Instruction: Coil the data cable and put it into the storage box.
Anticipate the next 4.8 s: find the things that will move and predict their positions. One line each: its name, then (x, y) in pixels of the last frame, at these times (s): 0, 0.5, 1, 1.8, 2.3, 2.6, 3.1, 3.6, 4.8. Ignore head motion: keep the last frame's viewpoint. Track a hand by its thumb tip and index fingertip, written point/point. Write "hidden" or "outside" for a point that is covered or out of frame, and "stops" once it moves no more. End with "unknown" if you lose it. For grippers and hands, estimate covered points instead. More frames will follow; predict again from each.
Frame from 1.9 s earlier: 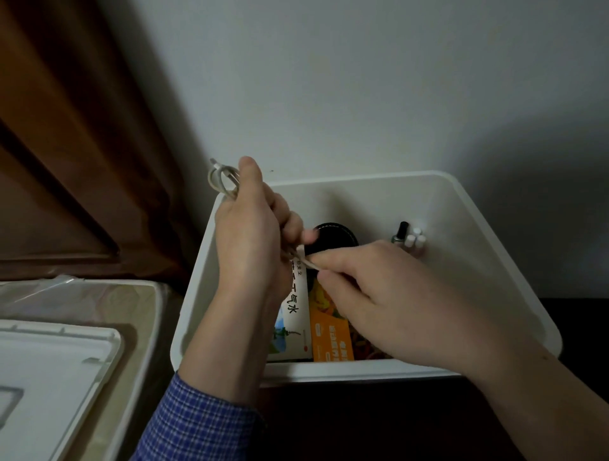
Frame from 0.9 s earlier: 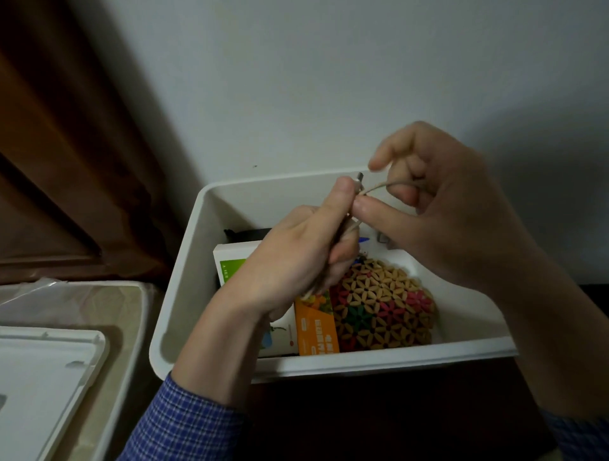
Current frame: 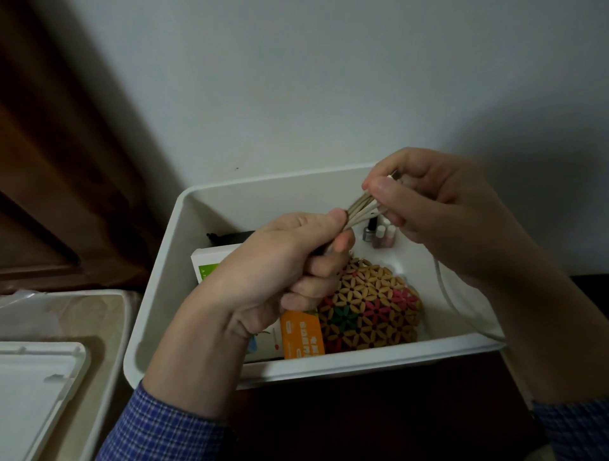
white data cable: (360, 209) (307, 164) (311, 172) (235, 183) (324, 188) (352, 253) (365, 266) (292, 174) (305, 177)
left hand: (348, 213)/(339, 250) (298, 180)/(300, 206) (305, 185)/(323, 219) (259, 189)/(263, 191) (319, 203)/(321, 241) (345, 250)/(345, 283) (359, 271)/(339, 302) (289, 206)/(291, 215) (302, 186)/(303, 222)
right hand: (373, 179)/(364, 195) (417, 157)/(401, 164) (325, 210)/(310, 229) (304, 231)/(293, 229) (329, 237)/(332, 239) (353, 218)/(358, 224) (449, 125)/(448, 138) (338, 233)/(346, 245) (315, 220)/(312, 222)

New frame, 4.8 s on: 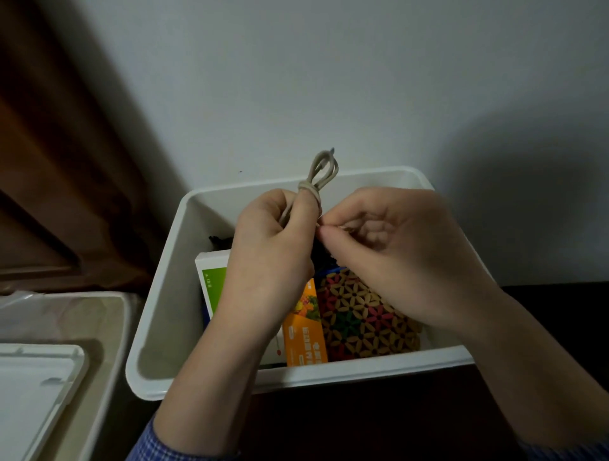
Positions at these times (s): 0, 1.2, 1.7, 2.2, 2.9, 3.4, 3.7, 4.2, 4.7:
white data cable: (314, 184) (324, 182) (328, 188) (332, 185) (329, 189) (332, 202) (329, 197) (325, 212) (318, 205)
left hand: (310, 194)/(310, 230) (326, 193)/(345, 204) (320, 203)/(347, 204) (317, 193)/(338, 207) (314, 204)/(338, 202) (320, 212)/(339, 201) (321, 211)/(334, 193) (346, 213)/(355, 213) (336, 210)/(351, 206)
right hand: (323, 229)/(321, 231) (339, 190)/(356, 182) (332, 206)/(329, 182) (341, 194)/(356, 177) (337, 200)/(340, 180) (336, 212)/(328, 209) (332, 216)/(329, 206) (331, 235)/(329, 215) (326, 225)/(333, 218)

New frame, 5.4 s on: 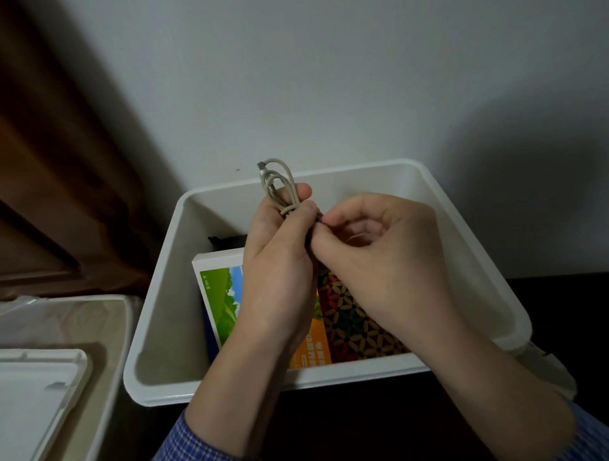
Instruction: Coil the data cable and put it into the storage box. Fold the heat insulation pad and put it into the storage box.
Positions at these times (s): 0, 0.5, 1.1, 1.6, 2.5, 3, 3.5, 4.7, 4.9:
white data cable: (285, 198) (299, 203) (315, 191) (316, 185) (312, 226) (295, 234) stops
stack of flower-patterned wooden heat pads: (357, 325) (357, 325) (357, 325) (357, 325) (357, 325) (357, 325) (364, 314) (366, 310) (366, 308)
orange carton: (313, 340) (313, 340) (313, 340) (313, 340) (313, 340) (313, 340) (313, 340) (292, 358) (285, 364)
white and green medicine box: (225, 300) (225, 300) (225, 300) (225, 300) (225, 300) (225, 300) (225, 300) (218, 288) (216, 285)
left hand: (312, 206)/(317, 189) (315, 207)/(330, 210) (319, 196)/(324, 227) (321, 195)/(336, 218) (287, 233)/(287, 224) (261, 223)/(256, 230) (274, 229)/(264, 228) (307, 345)/(324, 339) (299, 364)/(308, 368)
right hand: (304, 226)/(315, 227) (327, 210)/(323, 215) (365, 195)/(364, 204) (392, 151)/(376, 164) (312, 226)/(311, 217) (352, 241)/(352, 246) (372, 282)/(377, 270) (373, 316)/(376, 284) (367, 314)/(369, 284)

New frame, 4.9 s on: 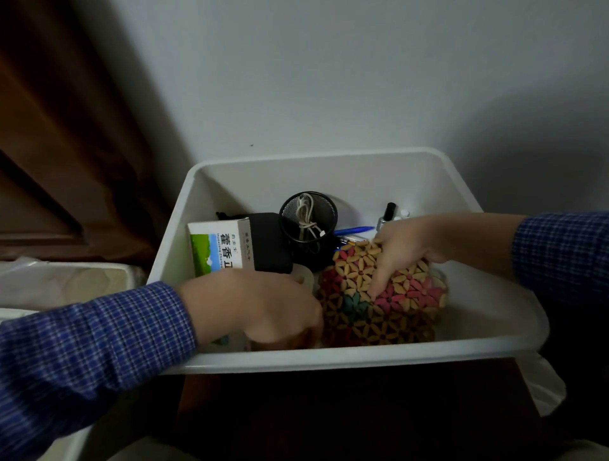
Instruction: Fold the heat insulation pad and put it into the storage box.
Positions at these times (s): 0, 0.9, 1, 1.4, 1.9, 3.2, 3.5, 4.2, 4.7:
stack of flower-patterned wooden heat pads: (383, 292) (392, 203) (392, 207) (391, 230) outside (395, 423) (380, 426) (384, 426) (359, 420)
orange carton: (290, 342) (272, 333) stops
left hand: (303, 345)/(311, 349) (332, 191)/(322, 208) (330, 191)/(341, 204) (340, 232)/(319, 202) outside/(317, 360) (316, 392)/(334, 371) (301, 385)/(326, 377) (311, 375)/(338, 395) (289, 362)/(298, 353)
right hand: (375, 300)/(376, 272) (401, 192)/(371, 190) (398, 191)/(363, 195) (399, 221)/(379, 192) outside/(512, 371) (415, 435)/(419, 382) (439, 381)/(416, 374) (432, 369)/(418, 366) (366, 460)/(387, 376)

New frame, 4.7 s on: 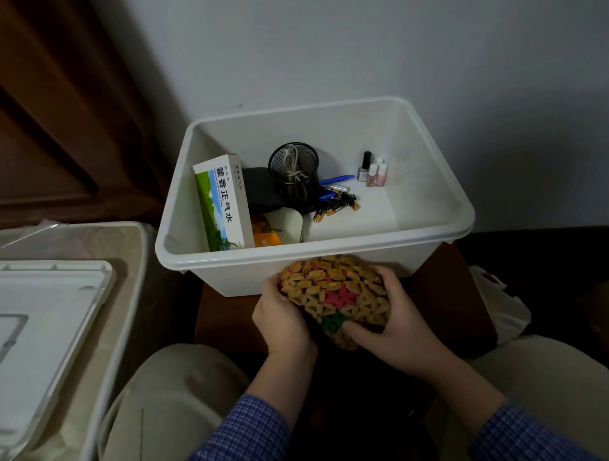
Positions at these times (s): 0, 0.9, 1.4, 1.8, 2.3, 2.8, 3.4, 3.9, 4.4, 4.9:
stack of flower-patterned wooden heat pads: (336, 297) (363, 285) (361, 293) (357, 287) (362, 287) (357, 299) (351, 300) (336, 300) (357, 292) (381, 299)
left hand: (283, 272)/(291, 269) (308, 281)/(323, 273) (301, 279)/(325, 278) (298, 280)/(317, 271) (305, 270)/(325, 272) (301, 276)/(324, 281) (292, 284)/(314, 280) (279, 282)/(295, 275) (301, 280)/(324, 280) (308, 267)/(341, 276)
right hand: (343, 326)/(358, 269) (365, 313)/(381, 259) (364, 314)/(374, 273) (367, 298)/(376, 262) (413, 262)/(387, 263) (407, 269)/(399, 271) (403, 266)/(377, 265) (342, 337)/(357, 284) (360, 315)/(367, 273) (392, 346)/(402, 279)

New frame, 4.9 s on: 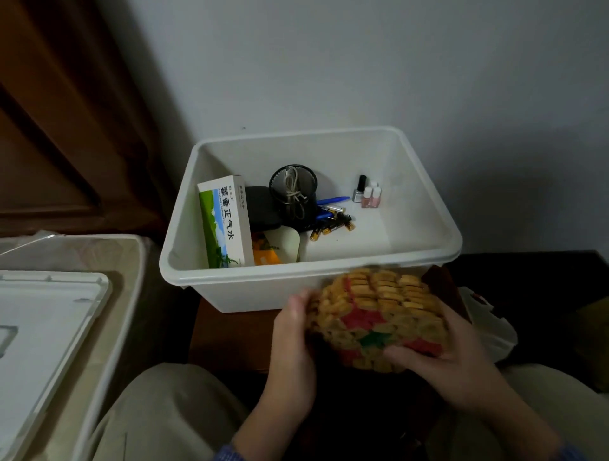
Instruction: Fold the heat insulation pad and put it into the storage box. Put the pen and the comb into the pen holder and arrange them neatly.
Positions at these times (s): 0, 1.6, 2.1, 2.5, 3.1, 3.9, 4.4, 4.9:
stack of flower-patterned wooden heat pads: (376, 318) (362, 238) (364, 258) (365, 259) (363, 261) (366, 258) (366, 258) (353, 236)
left hand: (308, 287)/(338, 295) (344, 245)/(343, 245) (340, 265)/(343, 270) (344, 260)/(341, 267) (343, 277)/(345, 284) (349, 258)/(344, 260) (346, 261)/(339, 263) (337, 213)/(335, 224)
right hand: (386, 364)/(395, 300) (363, 225)/(341, 211) (359, 244)/(353, 238) (353, 245)/(360, 237) (359, 247)/(347, 237) (382, 196)/(374, 201) (374, 195)/(363, 205) (339, 196)/(340, 199)

